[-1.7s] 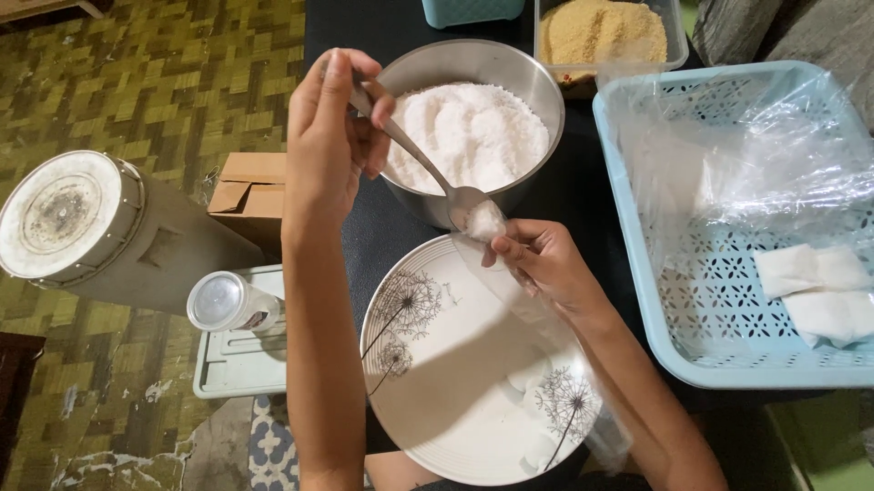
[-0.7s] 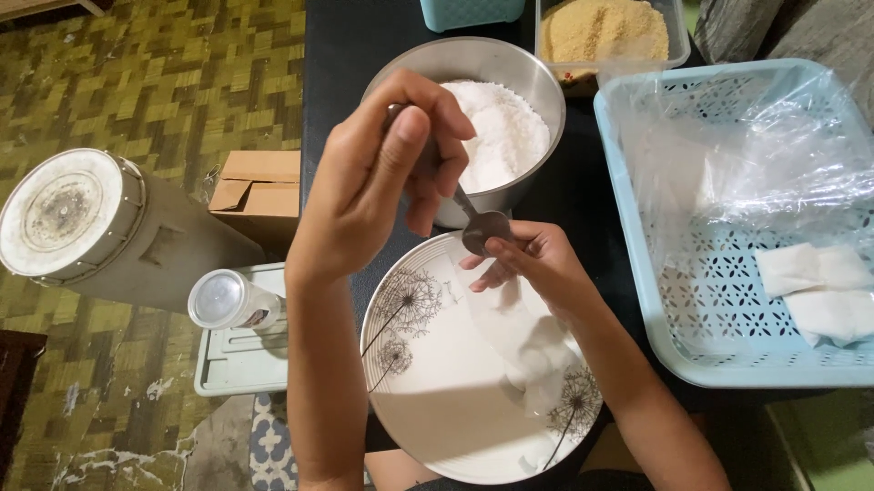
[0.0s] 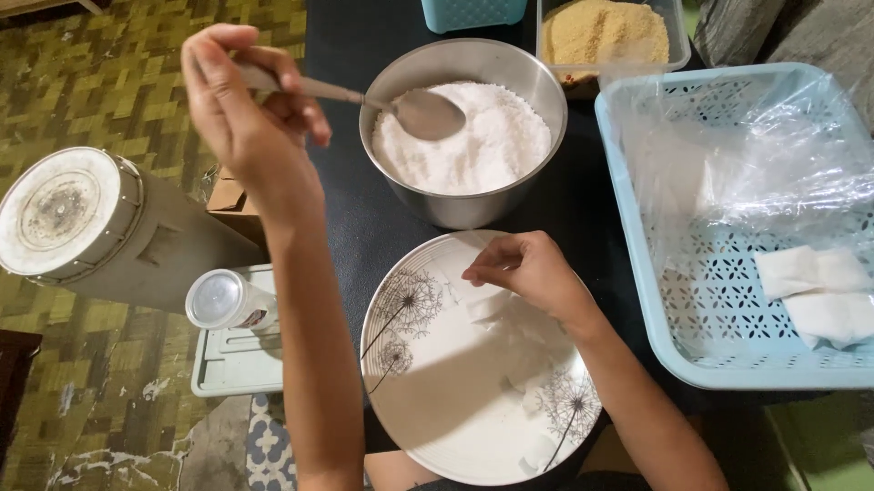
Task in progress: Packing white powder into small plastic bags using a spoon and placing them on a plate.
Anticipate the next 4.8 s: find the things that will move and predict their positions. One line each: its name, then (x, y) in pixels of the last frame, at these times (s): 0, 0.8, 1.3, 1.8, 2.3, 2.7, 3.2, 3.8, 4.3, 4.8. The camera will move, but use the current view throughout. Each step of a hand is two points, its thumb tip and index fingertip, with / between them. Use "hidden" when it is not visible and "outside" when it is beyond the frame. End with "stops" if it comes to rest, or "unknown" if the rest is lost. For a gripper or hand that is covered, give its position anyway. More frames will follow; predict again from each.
metal spoon: (358, 98) (385, 131) (387, 127) (390, 140) (394, 147) (392, 147) (399, 150) (387, 148) stops
left hand: (206, 50)/(259, 49) (305, 58)/(340, 73) (278, 64)/(313, 71) (294, 60)/(327, 73) (305, 57)/(339, 72) (303, 57)/(337, 73) (312, 55)/(347, 74) (292, 56)/(327, 72) stops
right hand: (464, 274)/(470, 275) (491, 254)/(480, 263) (484, 250)/(473, 252) (488, 248)/(473, 254) (490, 247)/(474, 252) (490, 248)/(474, 245) (489, 249)/(474, 248) (487, 249)/(470, 260) (477, 262)/(491, 261) (483, 261)/(477, 257)

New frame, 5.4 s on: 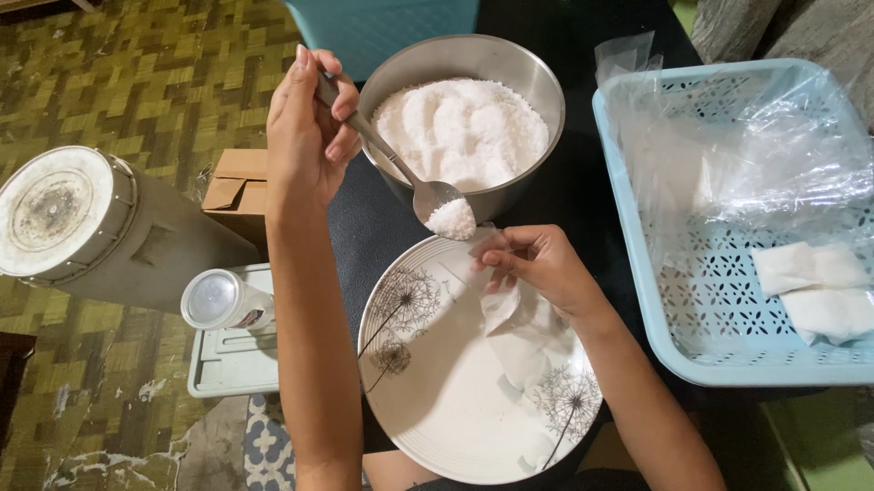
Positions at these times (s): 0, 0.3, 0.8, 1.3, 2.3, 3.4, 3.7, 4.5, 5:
metal spoon: (391, 154) (395, 155) (403, 158) (415, 158) (392, 145) (449, 192) (393, 150) (404, 121) (378, 117)
left hand: (304, 52)/(337, 71) (309, 50)/(345, 74) (318, 49)/(356, 76) (342, 50)/(376, 81) (292, 43)/(333, 65) (398, 92)/(440, 122) (279, 42)/(330, 62) (339, 53)/(374, 81) (278, 61)/(315, 72)

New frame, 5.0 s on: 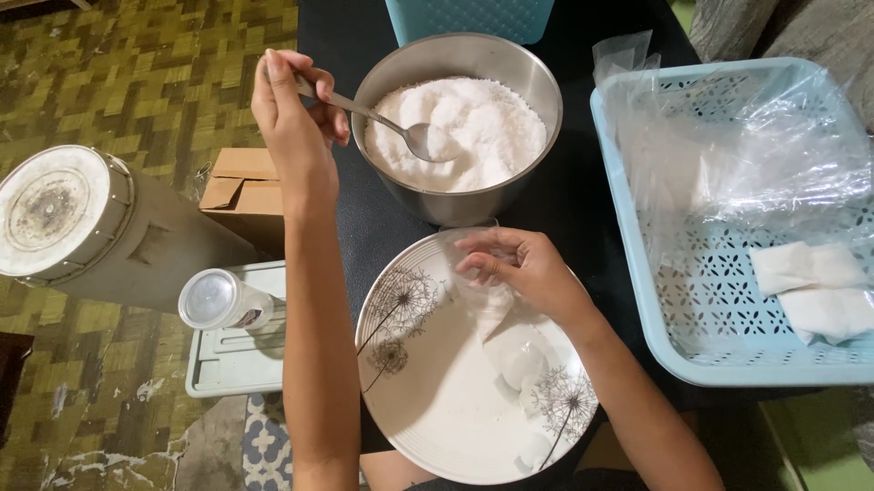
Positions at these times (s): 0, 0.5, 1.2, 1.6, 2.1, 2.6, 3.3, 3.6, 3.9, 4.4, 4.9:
metal spoon: (374, 116) (378, 110) (381, 128) (389, 146) (393, 154) (400, 159) (443, 196) (443, 193) (425, 180) (262, 120) (253, 117)
small clear plastic bag: (489, 293) (491, 294) (490, 297) (490, 298) (491, 299) (493, 299) (497, 303) (498, 304) (497, 302) (483, 294) (537, 344)
left hand: (272, 59)/(311, 70) (276, 53)/(317, 66) (274, 58)/(309, 71) (295, 54)/(331, 74) (301, 51)/(336, 78) (316, 48)/(350, 79) (407, 112)/(444, 148) (407, 106)/(443, 143) (354, 91)/(402, 122) outside/(69, 58) outside/(92, 62)
right hand: (467, 264)/(456, 247) (459, 272)/(451, 247) (459, 276)/(447, 251) (462, 277)/(458, 260) (460, 285)/(458, 266) (461, 283)/(453, 264) (465, 271)/(452, 247) (460, 282)/(454, 266) (468, 261)/(458, 269) (489, 273)/(474, 272) (559, 289)/(534, 282)

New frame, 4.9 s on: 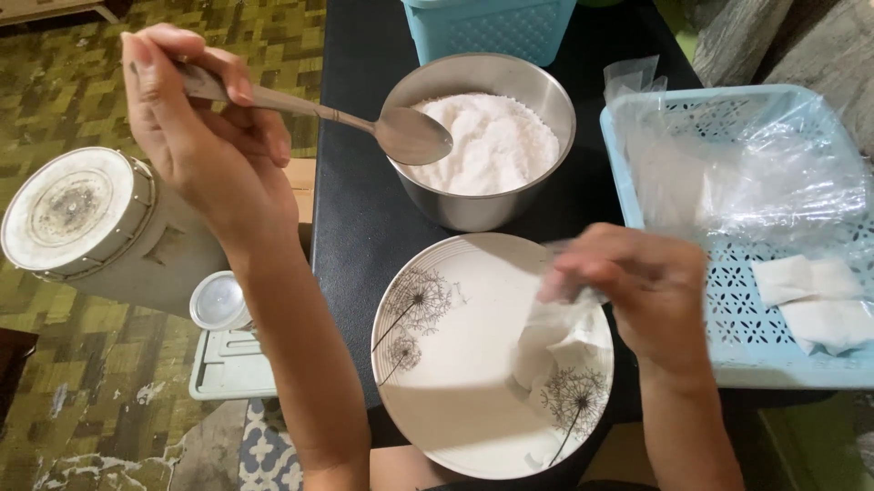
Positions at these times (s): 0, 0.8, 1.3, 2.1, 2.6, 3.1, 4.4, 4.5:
metal spoon: (321, 110) (347, 109) (407, 107) (422, 134) (410, 135) (400, 122) (443, 147) (453, 151)
small clear plastic bag: (560, 321) (525, 311) (531, 304) (529, 307) (532, 300) (531, 300) (537, 304) (539, 307)
left hand: (135, 58)/(198, 58) (197, 43)/(257, 51) (319, 39)/(362, 55) (383, 54)/(412, 95) (343, 57)/(375, 82) (308, 65)/(343, 78) (370, 55)/(401, 81) (381, 54)/(412, 82)
right hand: (581, 270)/(557, 267) (492, 256)/(476, 264) (510, 244)/(484, 253) (508, 250)/(495, 260) (519, 243)/(494, 255) (524, 239)/(492, 256) (531, 243)/(495, 259) (532, 245)/(494, 257)

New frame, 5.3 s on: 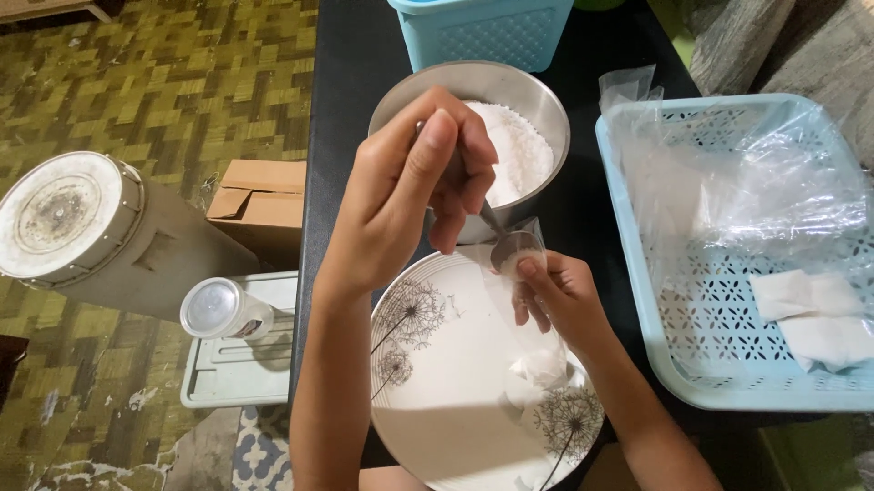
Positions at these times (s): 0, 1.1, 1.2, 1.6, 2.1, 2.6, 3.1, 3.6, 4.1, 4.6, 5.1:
metal spoon: (483, 209) (485, 236) (486, 241) (494, 244) (468, 217) (405, 143) (467, 142) (429, 136) (408, 122) (402, 153) (411, 162)
left hand: (445, 118)/(479, 164) (443, 146)/(482, 185) (456, 157)/(488, 194) (454, 174)/(500, 212) (393, 144)/(455, 183) (255, 63)/(315, 78) (447, 92)/(470, 123) (353, 63)/(393, 95) (286, 65)/(330, 82) (287, 60)/(328, 87) (303, 59)/(344, 89)
right hand: (523, 261)/(521, 292) (513, 270)/(495, 286) (513, 271)/(498, 286) (521, 274)/(500, 272) (516, 276)/(498, 290) (508, 281)/(487, 280) (512, 276)/(487, 283) (499, 280)/(472, 270) (501, 286)/(484, 268) (504, 290)/(484, 270) (510, 293)/(486, 270)

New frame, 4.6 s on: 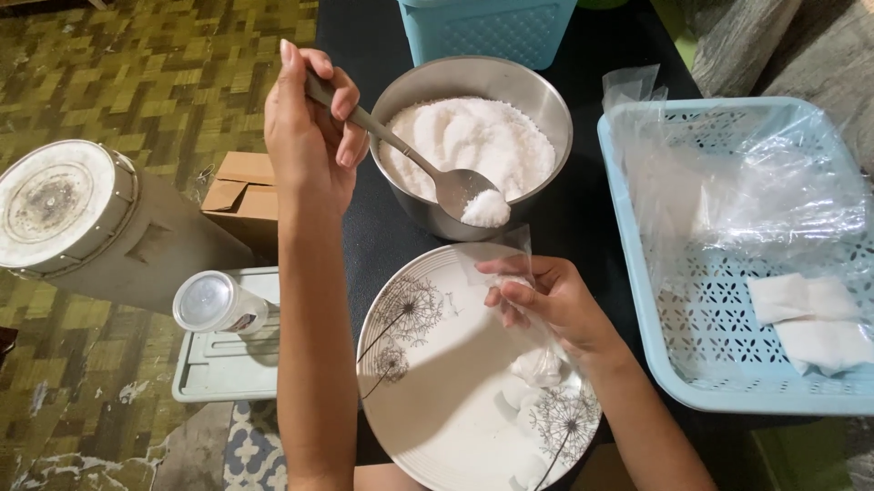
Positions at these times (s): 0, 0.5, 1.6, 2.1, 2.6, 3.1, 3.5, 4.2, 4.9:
metal spoon: (403, 147) (411, 156) (485, 223) (488, 219) (460, 205) (359, 191) (309, 143) (321, 139) (366, 111)
small clear plastic bag: (524, 316) (525, 317) (530, 323) (533, 321) (533, 315) (526, 323) (548, 343) (528, 315) (518, 311)
left hand: (287, 48)/(329, 77) (303, 48)/(344, 80) (452, 125)/(479, 177) (454, 132)/(486, 187) (384, 132)/(451, 179) (117, 88)/(247, 126) (65, 68)/(162, 91) (99, 62)/(191, 89) (218, 50)/(278, 70)
right hand: (503, 289)/(483, 268) (509, 292)/(484, 268) (513, 271)/(495, 288) (509, 271)/(481, 268) (517, 262)/(492, 263) (532, 272)/(501, 274) (600, 304)/(559, 307) (508, 267)/(511, 246) (502, 250)/(492, 261)

